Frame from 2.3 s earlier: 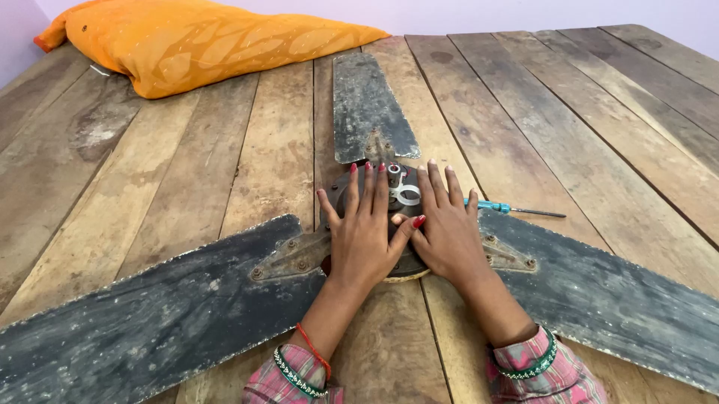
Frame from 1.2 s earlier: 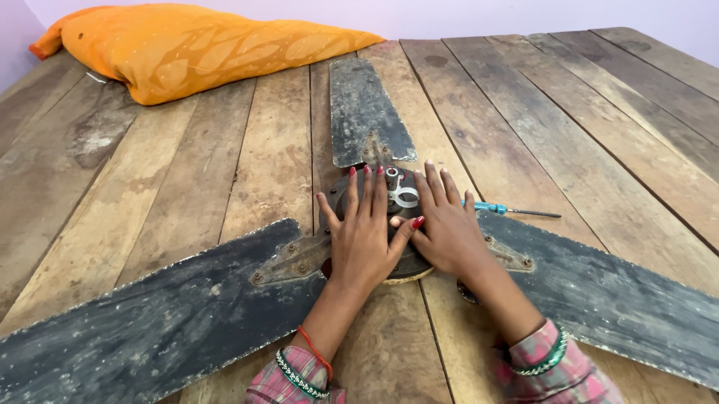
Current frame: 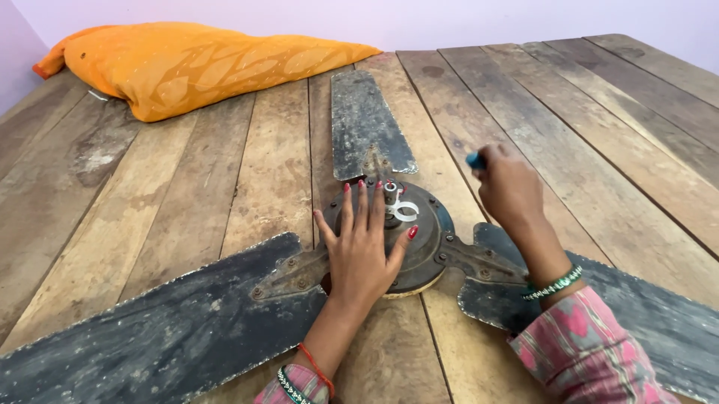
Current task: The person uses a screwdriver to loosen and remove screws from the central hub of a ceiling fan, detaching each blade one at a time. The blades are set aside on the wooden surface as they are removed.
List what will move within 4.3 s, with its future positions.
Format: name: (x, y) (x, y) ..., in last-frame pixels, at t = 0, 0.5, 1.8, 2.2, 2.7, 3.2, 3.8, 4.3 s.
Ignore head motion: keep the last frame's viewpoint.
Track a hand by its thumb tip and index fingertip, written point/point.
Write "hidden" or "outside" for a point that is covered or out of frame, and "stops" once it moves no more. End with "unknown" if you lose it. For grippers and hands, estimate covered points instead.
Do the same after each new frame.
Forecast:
blue-handled screwdriver: (481, 164) (495, 170) (472, 172) (470, 172) (479, 172) (476, 171) stops
left hand: (408, 230)/(377, 185) (422, 227)/(387, 163) (395, 189)/(387, 173) stops
right hand: (477, 171)/(483, 160) (513, 139)/(509, 129) (462, 155)/(470, 120) (467, 162)/(469, 122) (478, 147)/(493, 114) (470, 152)/(485, 125) (467, 154)/(469, 128) (463, 145)/(477, 128)

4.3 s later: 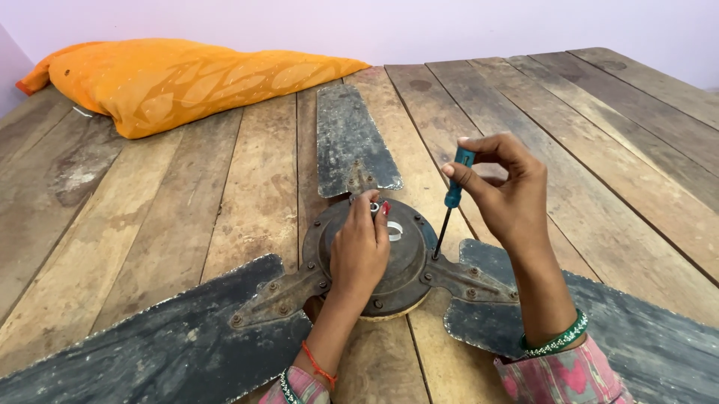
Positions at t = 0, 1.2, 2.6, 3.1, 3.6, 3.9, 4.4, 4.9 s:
right hand: (445, 167)/(458, 149) (450, 162)/(461, 144) (447, 172)/(447, 147) (435, 174)/(443, 135) (441, 167)/(451, 135) (442, 166)/(454, 134) (433, 172)/(448, 137) (454, 174)/(461, 140)

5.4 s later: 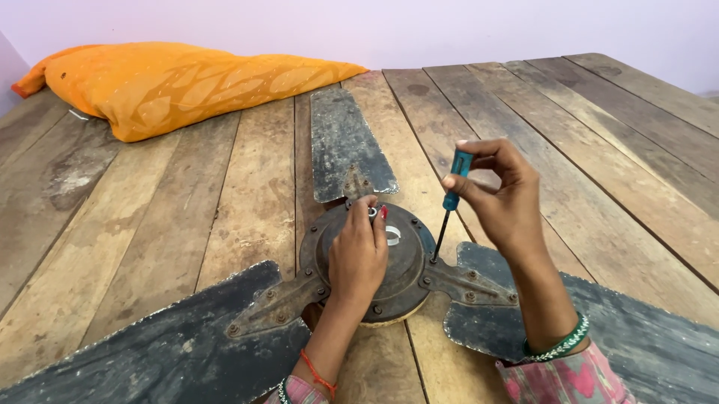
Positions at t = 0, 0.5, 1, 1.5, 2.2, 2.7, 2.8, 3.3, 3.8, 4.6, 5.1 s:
right hand: (442, 179)/(457, 152) (447, 178)/(458, 155) (461, 179)/(471, 159) (458, 175)/(476, 160) (456, 169)/(480, 157) (449, 171)/(448, 142) (436, 179)/(446, 148) (444, 176)/(446, 148) (453, 173)/(457, 145) (452, 178)/(458, 159) (462, 169)/(483, 161)

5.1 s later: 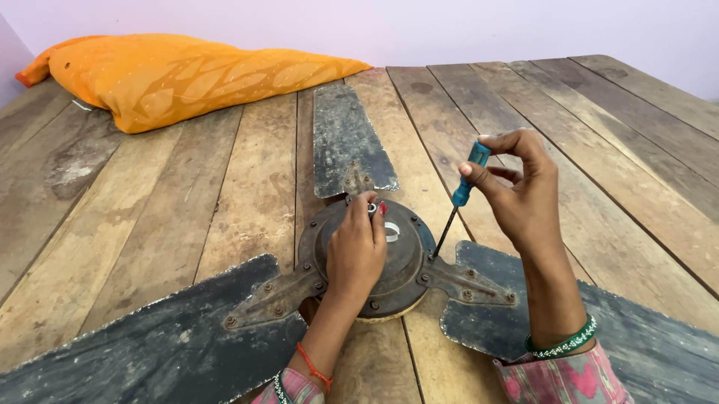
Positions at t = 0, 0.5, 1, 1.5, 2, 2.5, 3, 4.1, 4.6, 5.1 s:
right hand: (464, 166)/(486, 159) (458, 178)/(458, 153) (458, 169)/(463, 142) (460, 172)/(465, 148) (451, 171)/(457, 150) (461, 169)/(466, 150) (461, 166)/(473, 157) (446, 166)/(470, 151) (459, 169)/(468, 147) (469, 162)/(473, 141)

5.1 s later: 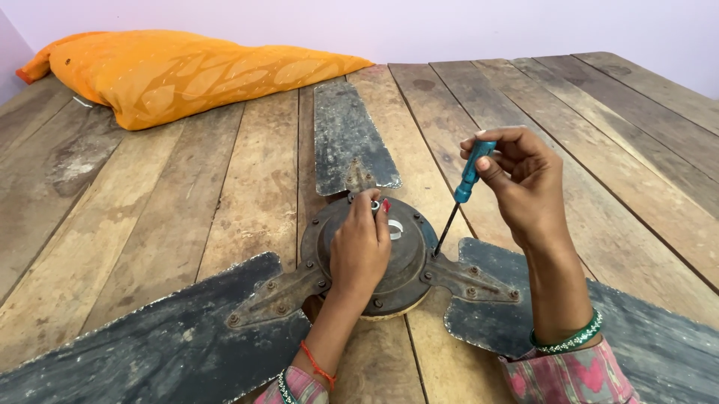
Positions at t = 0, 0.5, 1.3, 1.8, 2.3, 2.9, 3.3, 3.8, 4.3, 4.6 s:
blue-handled screwdriver: (463, 193) (463, 193) (441, 196) (461, 197) (459, 194) (459, 192) (438, 197) (464, 180) (498, 241) (495, 250)
right hand: (475, 159)/(479, 137) (455, 158)/(480, 140) (444, 174)/(441, 141) (467, 162)/(473, 150) (447, 168)/(470, 151) (452, 153)/(474, 137) (425, 165)/(436, 144) (491, 149)/(506, 112) (428, 247)/(448, 238) (430, 257)/(450, 248)

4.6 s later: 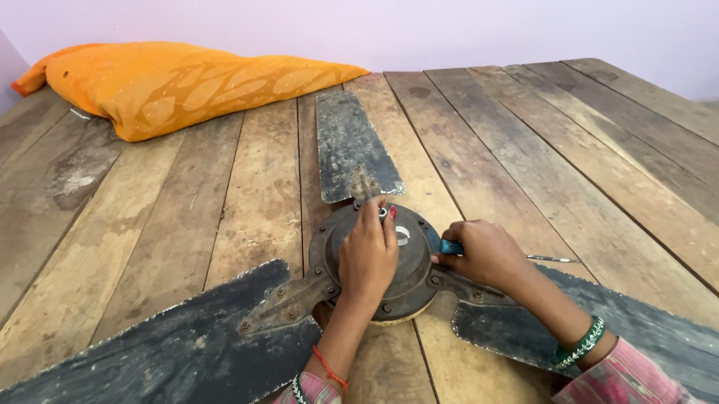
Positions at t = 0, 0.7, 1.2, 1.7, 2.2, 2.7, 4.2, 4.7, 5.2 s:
blue-handled screwdriver: (497, 252) (496, 255) (496, 259) (493, 260) (490, 256) (496, 255) (469, 343) (497, 239) (490, 238)
small dark screw: (435, 257) (437, 256) (434, 258) (435, 257) (432, 262) (433, 264) (426, 369) stops
right hand: (432, 261)/(452, 251) (439, 259)/(442, 245) (435, 263)/(442, 251) (437, 262)/(442, 246) (451, 267)/(436, 258) (432, 271)/(441, 250) (414, 345)/(405, 331) (519, 183)/(504, 215) (520, 172)/(506, 203)

